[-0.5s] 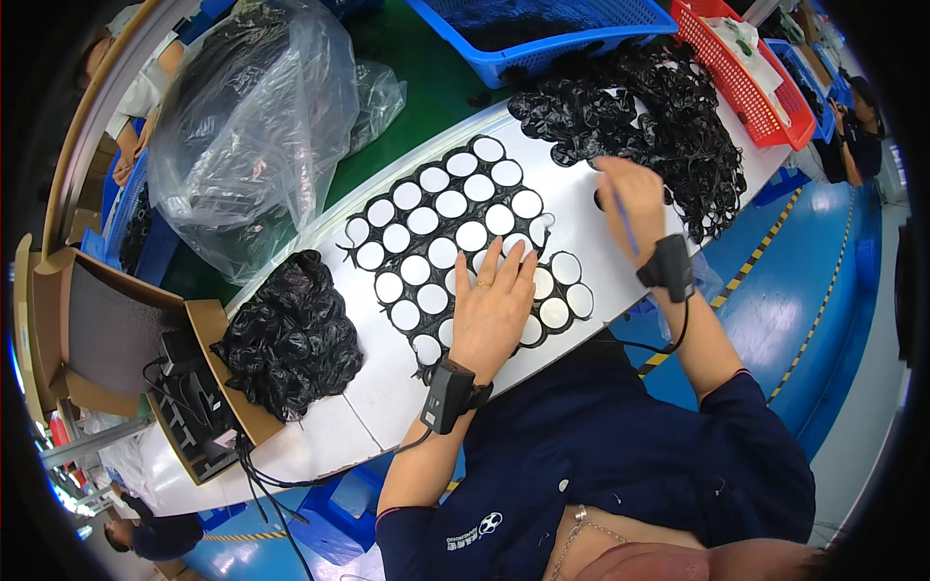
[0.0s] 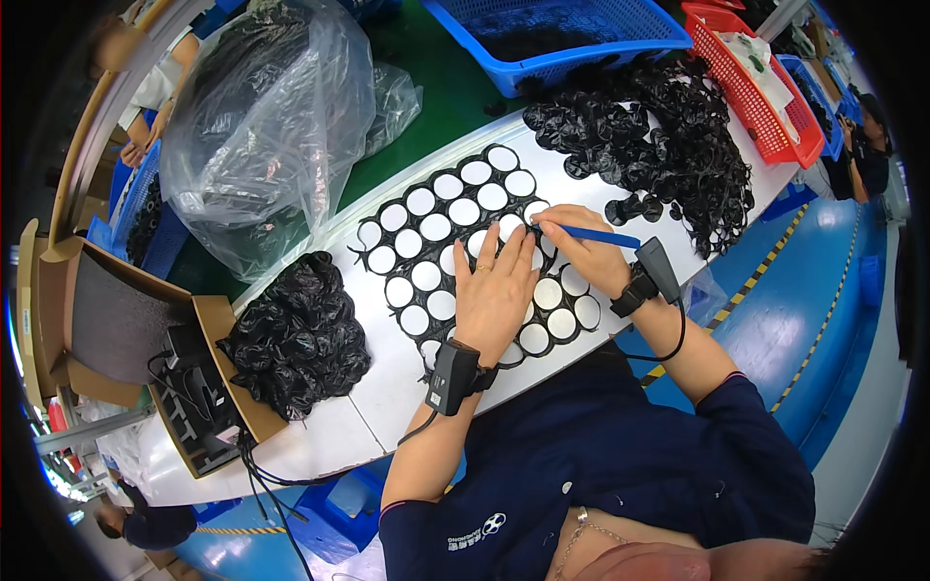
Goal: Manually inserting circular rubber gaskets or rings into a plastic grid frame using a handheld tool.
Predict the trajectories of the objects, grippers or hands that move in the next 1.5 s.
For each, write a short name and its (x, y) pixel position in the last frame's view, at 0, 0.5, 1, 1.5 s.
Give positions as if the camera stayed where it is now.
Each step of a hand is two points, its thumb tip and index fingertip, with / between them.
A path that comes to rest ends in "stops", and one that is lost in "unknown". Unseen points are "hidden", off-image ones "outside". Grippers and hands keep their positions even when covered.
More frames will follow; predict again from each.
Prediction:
blue handheld tool: (590, 234) (567, 265) (576, 193) (552, 244)
left hand: (532, 273)/(526, 238) (532, 273)/(527, 239) (521, 238)/(514, 206) (522, 241)/(514, 208)
right hand: (547, 227)/(540, 221) (548, 220)/(544, 197) (533, 188)/(525, 182) (524, 206)/(520, 187)

